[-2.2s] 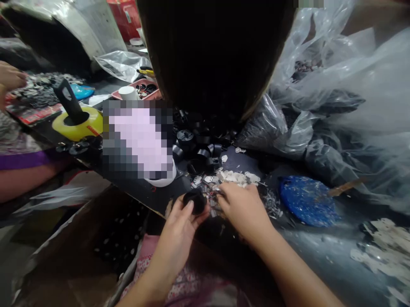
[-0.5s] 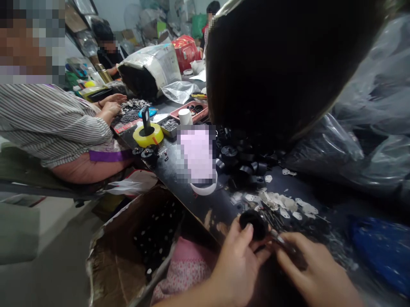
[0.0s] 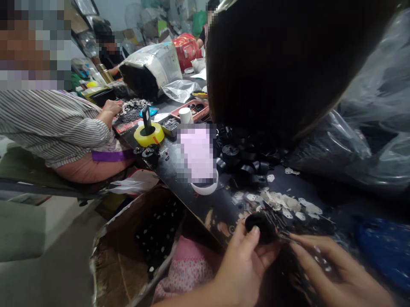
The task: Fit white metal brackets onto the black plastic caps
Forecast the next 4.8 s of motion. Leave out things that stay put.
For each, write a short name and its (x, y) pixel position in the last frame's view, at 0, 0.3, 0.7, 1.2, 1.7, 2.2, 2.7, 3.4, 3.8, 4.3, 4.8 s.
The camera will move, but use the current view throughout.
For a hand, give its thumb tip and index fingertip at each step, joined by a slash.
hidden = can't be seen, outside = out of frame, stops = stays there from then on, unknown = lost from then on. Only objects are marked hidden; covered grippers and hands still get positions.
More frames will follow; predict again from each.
black plastic cap: (261, 228) (263, 236) (279, 257) (279, 247) (282, 249) (317, 261) (314, 270) (305, 289) (271, 244) (269, 235) (271, 241)
small grey metal insert: hidden hidden hidden outside outside (360, 271) (341, 275) hidden hidden hidden hidden
thin dark pin: hidden hidden hidden hidden hidden hidden hidden hidden (295, 222) (292, 241) (295, 249)
left hand: (258, 227)/(260, 215) (260, 235)/(259, 225) (272, 258)/(269, 250) (285, 246)/(270, 228) (291, 250)/(268, 227) (313, 256)/(321, 255) (307, 264)/(308, 254) (299, 277)/(305, 270) (272, 241)/(274, 234) (272, 235)/(275, 225) (273, 239)/(275, 229)

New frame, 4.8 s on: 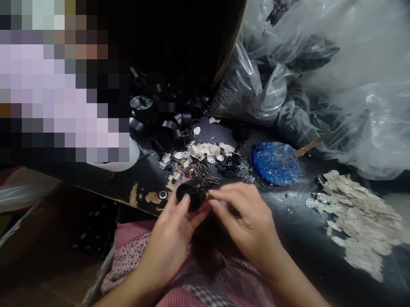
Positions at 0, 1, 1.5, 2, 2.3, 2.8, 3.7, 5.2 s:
black plastic cap: (189, 196) (197, 207) (196, 206) (198, 206) (199, 206) (201, 202) (210, 205) (197, 196)
thin dark pin: (207, 194) (206, 203) hidden hidden hidden hidden hidden hidden
left hand: (190, 193)/(193, 183) (197, 198)/(204, 194) (191, 199)/(195, 191) unknown
right hand: (216, 203)/(208, 195) (214, 206)/(209, 207) (215, 216)/(204, 212) (250, 193)/(246, 192) (245, 187)/(246, 192) (222, 207)/(221, 209) (220, 210)/(215, 217) (211, 205)/(202, 207)

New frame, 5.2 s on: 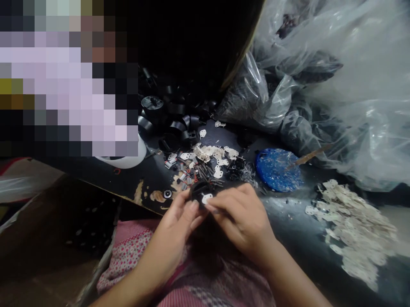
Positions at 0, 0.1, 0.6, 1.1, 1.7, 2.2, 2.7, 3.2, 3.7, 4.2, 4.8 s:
black plastic cap: (202, 196) (204, 196) (200, 203) (88, 226) hidden hidden hidden hidden hidden hidden hidden
black plastic cap: (171, 142) (171, 142) (171, 142) (171, 142) (174, 153) (193, 196) (146, 164) (160, 185) (166, 193) (173, 185) (177, 183)
left hand: (196, 198)/(195, 189) (197, 200)/(197, 191) (202, 201)/(197, 194) (91, 231)/(83, 217) (180, 166)/(177, 142) (186, 210)/(190, 190) (142, 170)/(139, 157) (158, 183)/(159, 174) (163, 192)/(165, 179) (168, 186)/(172, 174) (176, 184)/(174, 176)
right hand: (217, 206)/(208, 207) (216, 206)/(208, 206) (207, 215)/(202, 219) (200, 203)/(195, 202) (204, 197)/(198, 190) (198, 202)/(198, 194) (197, 186)/(189, 184) (191, 187)/(186, 183) (181, 159)/(177, 158) (190, 164)/(190, 164) (204, 188)/(204, 189)

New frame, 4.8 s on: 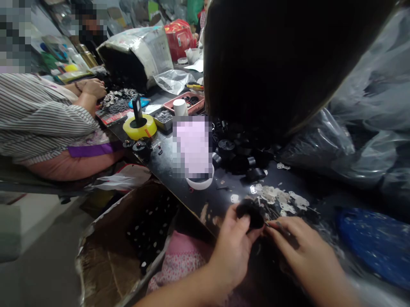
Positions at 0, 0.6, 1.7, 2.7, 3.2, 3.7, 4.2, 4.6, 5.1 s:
black plastic cap: (250, 215) (254, 208) (291, 252) (306, 252) (319, 262) (315, 285) (269, 248) (267, 234) (269, 238)
small grey metal insert: hidden hidden (324, 261) (407, 267) (334, 260) hidden hidden hidden hidden
thin dark pin: hidden hidden hidden hidden hidden hidden (284, 238) (280, 240) (292, 250)
left hand: (249, 215)/(250, 207) (250, 208)/(252, 202) (287, 248)/(276, 232) (303, 247)/(297, 238) (308, 256)/(311, 247) (296, 276)/(303, 269) (263, 245)/(267, 236) (261, 230)/(264, 221) (265, 237)/(265, 227)
right hand: (270, 228)/(268, 230) (277, 226)/(277, 226) (351, 274)/(350, 277) outside (349, 268)/(348, 272) (330, 306)/(326, 294) (288, 246)/(283, 246) (283, 246)/(282, 245) (297, 257)/(292, 253)

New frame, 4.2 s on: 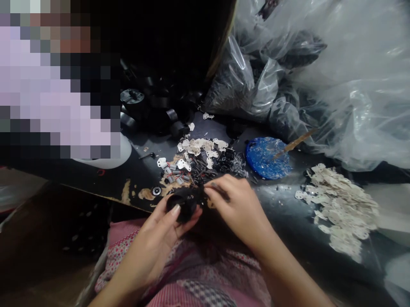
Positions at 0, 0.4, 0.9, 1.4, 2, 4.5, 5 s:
black plastic cap: (183, 205) (181, 192) (180, 196) (191, 208) (180, 203) (187, 205) (203, 201)
thin dark pin: (203, 187) (200, 190) (203, 197) hidden hidden hidden hidden
left hand: (181, 203)/(187, 192) (178, 191)/(182, 180) (180, 195)/(182, 185) (191, 205)/(194, 196) (177, 196)/(184, 189) (186, 199)/(188, 188) (205, 209)/(206, 195)
right hand: (206, 192)/(203, 193) (202, 194)/(202, 193) (207, 201)/(203, 199) (204, 210)/(205, 214) (208, 213)/(200, 203) (210, 204)/(212, 198) (215, 203)/(211, 206)

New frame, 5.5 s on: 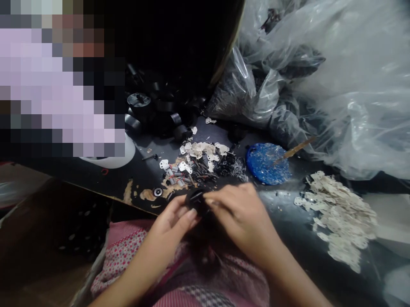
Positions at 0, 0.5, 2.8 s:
black plastic cap: (197, 203) (182, 186) hidden
left hand: (197, 206)/(198, 197) (177, 192)/(183, 181) (16, 220)/(14, 206)
right hand: (213, 197)/(206, 198) (210, 184)/(211, 187) (170, 224)/(167, 229)

